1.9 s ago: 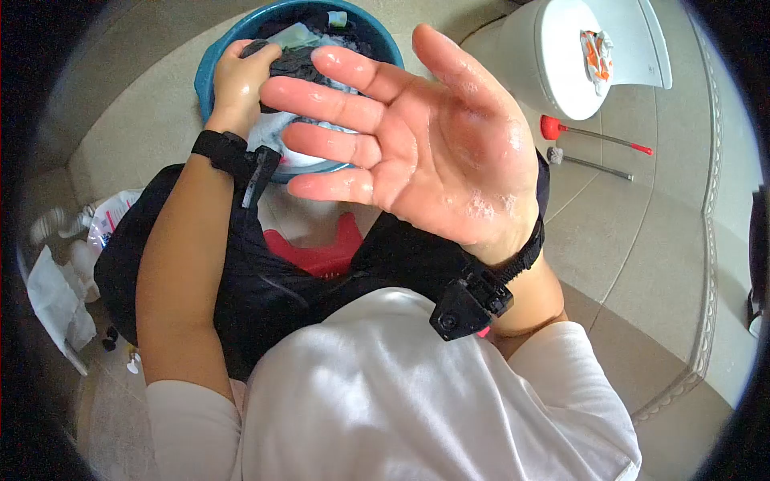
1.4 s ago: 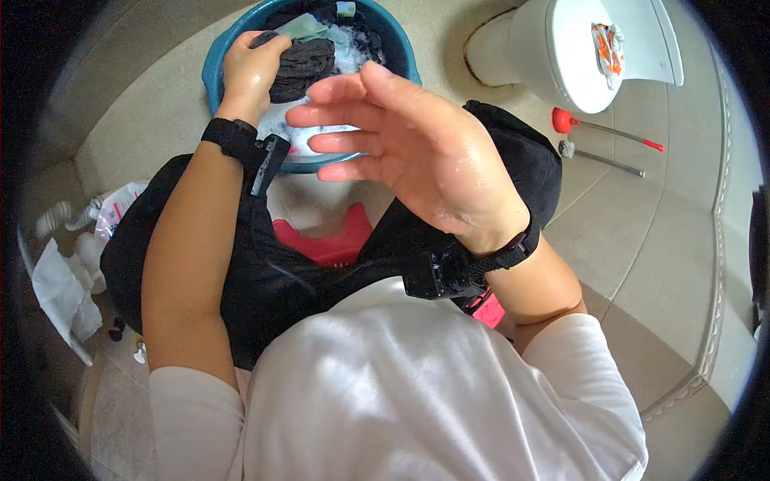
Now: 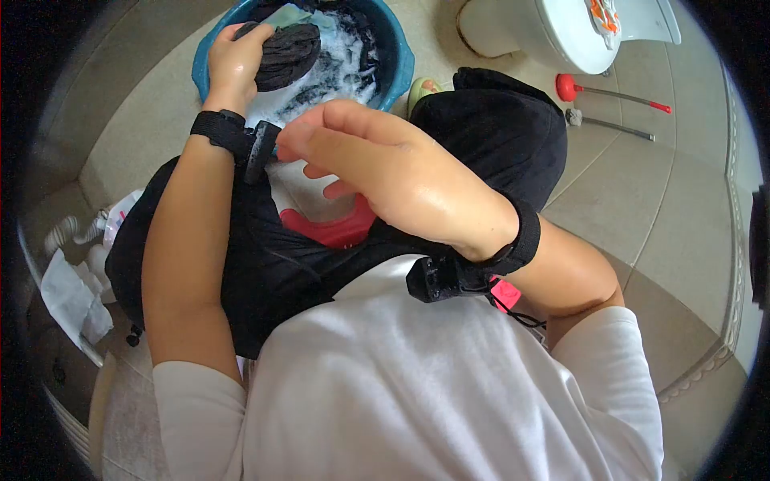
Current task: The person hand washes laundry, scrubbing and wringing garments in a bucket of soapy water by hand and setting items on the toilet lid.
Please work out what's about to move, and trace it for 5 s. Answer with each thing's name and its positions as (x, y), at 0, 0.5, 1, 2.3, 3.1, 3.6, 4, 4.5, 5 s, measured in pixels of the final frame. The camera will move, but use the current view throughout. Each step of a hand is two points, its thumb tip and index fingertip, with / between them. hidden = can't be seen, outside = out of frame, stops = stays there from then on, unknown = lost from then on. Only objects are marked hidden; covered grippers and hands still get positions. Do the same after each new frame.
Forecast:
dark gray garment: (286, 55) (286, 57) (289, 56) (290, 49) (300, 32) (334, 67) outside (616, 11) (615, 16)
left hand: (269, 24)/(263, 22) (270, 26)/(263, 23) (272, 26)/(264, 25) (275, 25)/(265, 22) (281, 8)/(273, 5) (331, 57)/(320, 44) (329, 28)/(312, 19) (310, 64)/(295, 52) (263, 77)/(232, 52)
right hand: (300, 134)/(286, 148) (332, 135)/(307, 159) (581, 127)/(590, 114) (483, 81)/(488, 51) outside/(302, 3) (340, 103)/(303, 77) outside (607, 7)/(615, 9) outside

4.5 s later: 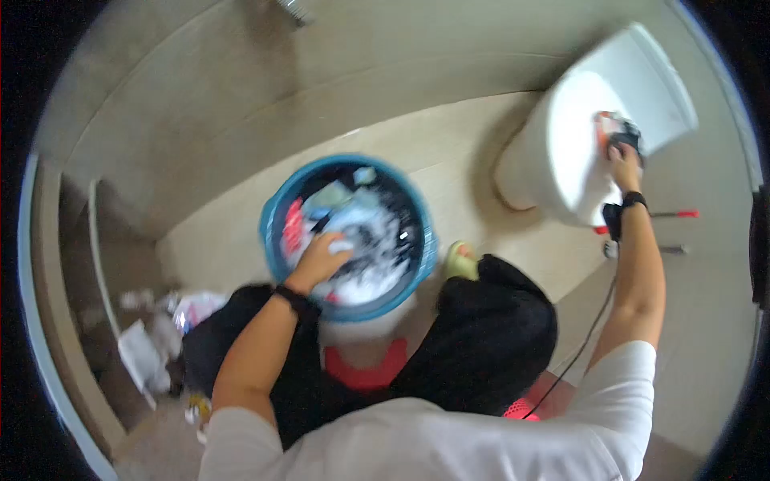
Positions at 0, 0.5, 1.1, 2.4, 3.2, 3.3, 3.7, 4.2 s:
red and white checkered garment: (292, 226) (293, 216) (294, 261) (270, 312) (350, 278) (354, 262) (334, 243) (313, 264)
left hand: (347, 252)/(339, 235) (315, 247)/(291, 219) (301, 243)/(303, 244) (79, 284)/(99, 244) (350, 296)/(353, 262) (342, 272)/(338, 240) (313, 215)/(336, 212) (355, 225)/(367, 226)
right hand: (617, 140)/(625, 136) (470, 180)/(469, 149) (364, 267)/(352, 221) (436, 158)/(388, 131) (379, 244)/(373, 232) (384, 217)/(384, 210) (350, 221)/(360, 187) (359, 211)/(358, 216)

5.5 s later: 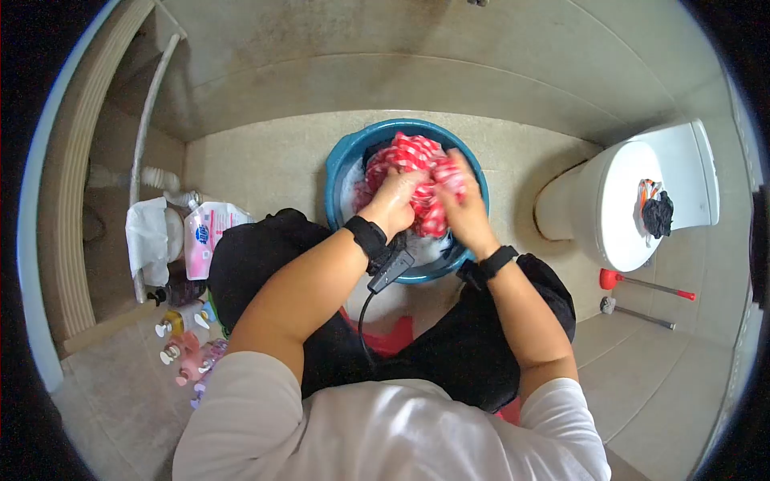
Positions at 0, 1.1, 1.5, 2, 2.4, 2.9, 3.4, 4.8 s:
red and white checkered garment: (416, 176) (399, 195) (387, 199) stops
left hand: (430, 165)/(432, 161) (424, 218)/(418, 189) (464, 231)/(460, 222) (479, 251)/(470, 233) (491, 259)/(481, 253) (487, 261)/(478, 251) (495, 270)/(490, 262) (512, 283)/(488, 284)
right hand: (439, 186)/(452, 159) (476, 174)/(474, 172) (462, 177)/(472, 171) (450, 180)/(467, 171) (435, 188)/(443, 172) (472, 159)/(472, 156) (434, 188)/(433, 174) (428, 211)/(427, 202)

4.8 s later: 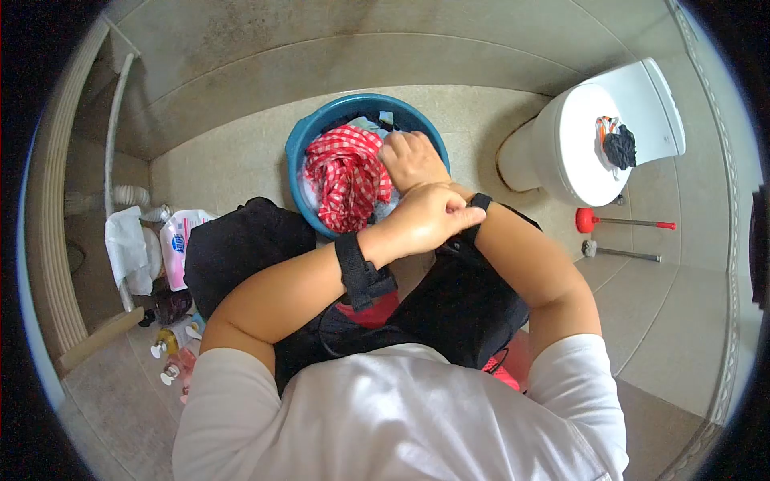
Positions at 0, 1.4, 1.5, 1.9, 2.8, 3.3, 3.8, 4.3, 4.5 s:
left hand: (478, 216)/(456, 222) (471, 240)/(461, 235) (471, 234)/(463, 230) (329, 116)/(334, 117) (370, 139)/(370, 132) (369, 176)/(368, 170) (368, 177)/(371, 166) (335, 138)/(336, 139) (370, 155)/(370, 143)
right hand: (387, 169)/(384, 161) (378, 153)/(372, 139) (399, 134)/(403, 120) (384, 179)/(383, 169) (335, 223)/(340, 222) (329, 221)/(335, 232) (329, 211)/(337, 223) (336, 240)/(343, 247) (333, 254)/(341, 261)

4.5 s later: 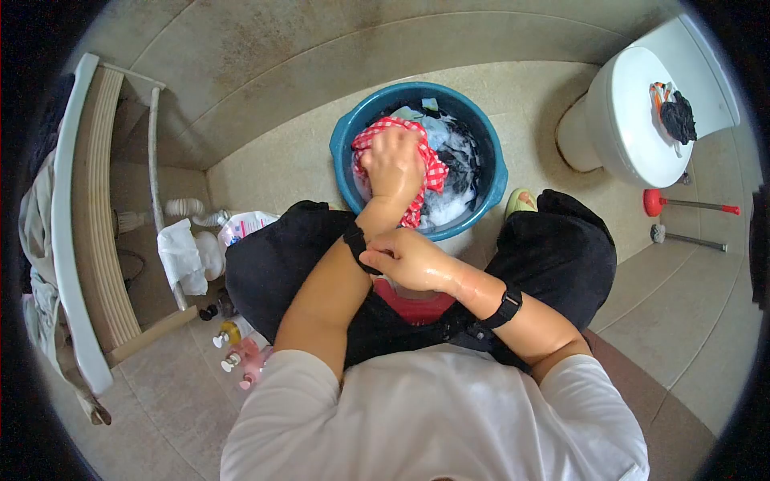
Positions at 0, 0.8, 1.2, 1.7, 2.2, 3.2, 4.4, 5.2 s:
red and white checkered garment: (407, 159) (401, 156) (402, 171) (401, 166) (441, 141) (431, 145) stops
left hand: (406, 147)/(404, 135) (393, 140)/(402, 147) (396, 133)/(407, 133) (400, 128)/(412, 129) (368, 117)/(390, 118) (392, 113)/(382, 105) (410, 135)/(402, 127) (397, 144)/(394, 138)
right hand: (365, 254)/(377, 259) (413, 155)/(415, 144) (431, 153)/(433, 108) (399, 148)/(403, 133) (439, 165)/(443, 156) (385, 220)/(375, 218) (374, 236)/(364, 233) (435, 171)/(434, 172)

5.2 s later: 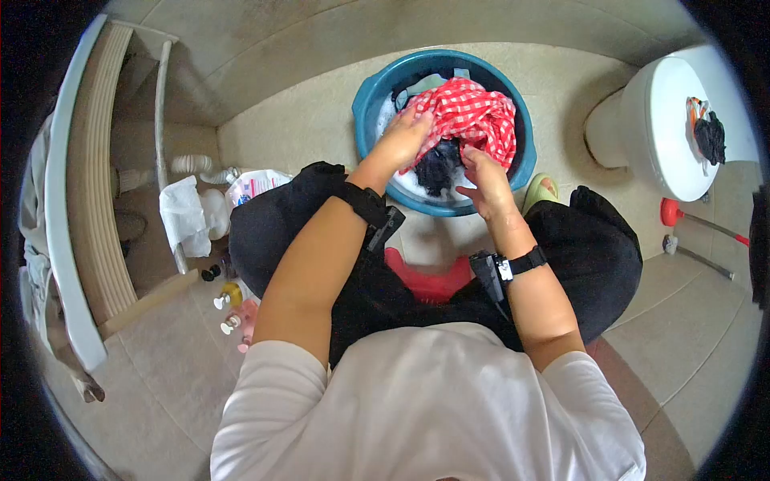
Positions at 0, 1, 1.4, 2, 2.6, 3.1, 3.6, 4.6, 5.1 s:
red and white checkered garment: (468, 118) (468, 118) (454, 111) (409, 87) (428, 115) (445, 81) (428, 119) (438, 126) (415, 94)
left hand: (427, 111)/(424, 105) (403, 106)/(425, 126) (404, 103)/(416, 118) (405, 87)/(435, 87) (422, 89)/(440, 93) (398, 67)/(440, 86) (430, 88)/(443, 92) (444, 104)/(444, 105) (417, 75)/(451, 87)
right hand: (467, 145)/(463, 145) (502, 118)/(480, 135) (479, 98)/(506, 82) (415, 128)/(407, 100) (481, 105)/(461, 100) (467, 96)/(475, 83) (447, 97)/(442, 98) (456, 105)/(445, 105) (437, 121)/(436, 99)

